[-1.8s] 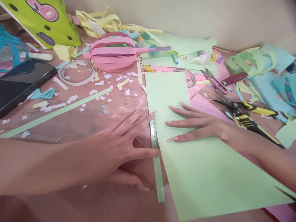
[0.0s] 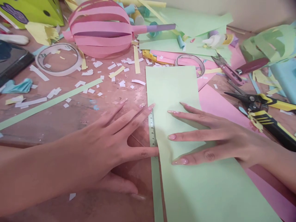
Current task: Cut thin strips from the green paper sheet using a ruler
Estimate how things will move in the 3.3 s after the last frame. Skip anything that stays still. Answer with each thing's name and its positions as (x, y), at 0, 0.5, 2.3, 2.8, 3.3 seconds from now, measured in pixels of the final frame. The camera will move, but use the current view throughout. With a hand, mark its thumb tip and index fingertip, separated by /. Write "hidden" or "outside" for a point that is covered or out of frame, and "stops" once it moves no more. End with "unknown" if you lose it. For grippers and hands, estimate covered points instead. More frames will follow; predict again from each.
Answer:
left hand: (139, 193)/(161, 149) (142, 191)/(167, 143) unknown
right hand: (227, 177)/(178, 162) (228, 176)/(177, 161) (220, 173)/(178, 162) (219, 170)/(179, 163) (215, 170)/(177, 158)

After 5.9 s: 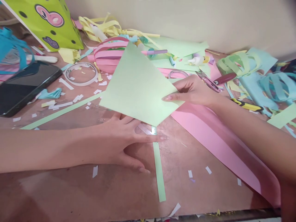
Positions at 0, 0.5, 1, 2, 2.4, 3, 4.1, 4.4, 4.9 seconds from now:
light green paper sheet: hidden (140, 86) (138, 88) (137, 76) (137, 71) (190, 62) (194, 152) (196, 149) (194, 143)
clear plastic triangle ruler: (149, 129) (149, 129) (148, 128) (148, 127) (148, 126) (149, 126) (147, 122) (148, 123) (147, 119)
left hand: (144, 168)/(163, 138) (143, 167)/(164, 138) (143, 169)/(164, 138) (143, 167)/(164, 138) (142, 166)/(164, 138) (144, 169)/(166, 139) (145, 168)/(160, 134) (147, 166)/(160, 133) (146, 159)/(158, 128)

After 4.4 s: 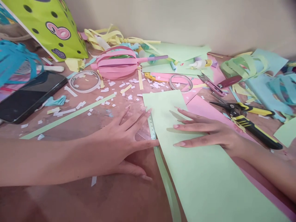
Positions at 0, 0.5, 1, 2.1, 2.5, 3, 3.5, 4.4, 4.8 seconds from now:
light green paper sheet: (199, 159) (196, 152) (193, 147) (190, 143) stops
left hand: (147, 175)/(161, 140) (147, 167)/(158, 135) (148, 169)/(160, 136) (149, 173)/(162, 138) stops
right hand: (200, 155)/(179, 145) (218, 152)/(181, 146) (208, 156)/(180, 145) (199, 155)/(179, 145) (201, 155)/(179, 146) (202, 156)/(179, 145) (200, 154)/(178, 146) (199, 159)/(179, 147) (199, 160)/(179, 147)

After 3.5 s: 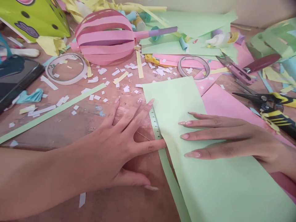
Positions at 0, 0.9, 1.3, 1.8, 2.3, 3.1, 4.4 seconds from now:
right hand: (222, 167)/(191, 156) (220, 173)/(192, 157) (220, 175)/(192, 157) (220, 174)/(192, 157) (219, 173)/(193, 157) (216, 173)/(192, 157) (217, 165)/(193, 150)

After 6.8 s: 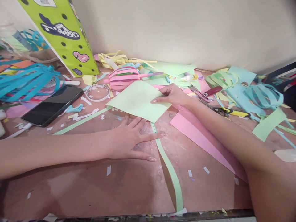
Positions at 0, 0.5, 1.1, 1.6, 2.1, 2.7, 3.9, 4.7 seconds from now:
light green paper sheet: hidden (138, 93) (153, 95) (162, 116) (160, 115) (172, 121) (181, 146) (180, 141)
clear plastic triangle ruler: (150, 128) (149, 127) (149, 127) hidden hidden hidden (147, 123) (145, 114)
left hand: (154, 160)/(162, 134) (153, 160)/(160, 134) (153, 159)/(161, 134) (152, 160)/(156, 136) (152, 159)/(156, 138) (152, 159)/(159, 138) (145, 154)/(156, 136) (145, 130)/(151, 121)

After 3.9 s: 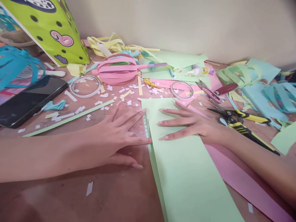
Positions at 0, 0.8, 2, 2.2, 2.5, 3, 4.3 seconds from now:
light green paper sheet: (183, 159) (182, 154) (182, 152) (182, 152) (182, 152) (179, 149) (180, 142)
clear plastic triangle ruler: (143, 126) (141, 115) (143, 115) (144, 115) (141, 117) (141, 115) (142, 113)
left hand: (138, 166)/(153, 142) (139, 136)/(148, 124) unknown
right hand: (178, 139)/(164, 140) (180, 143)/(165, 139) (180, 144)/(165, 135) (180, 144)/(165, 134) (180, 144)/(165, 134) (178, 143)/(163, 136) (181, 138)/(165, 137)

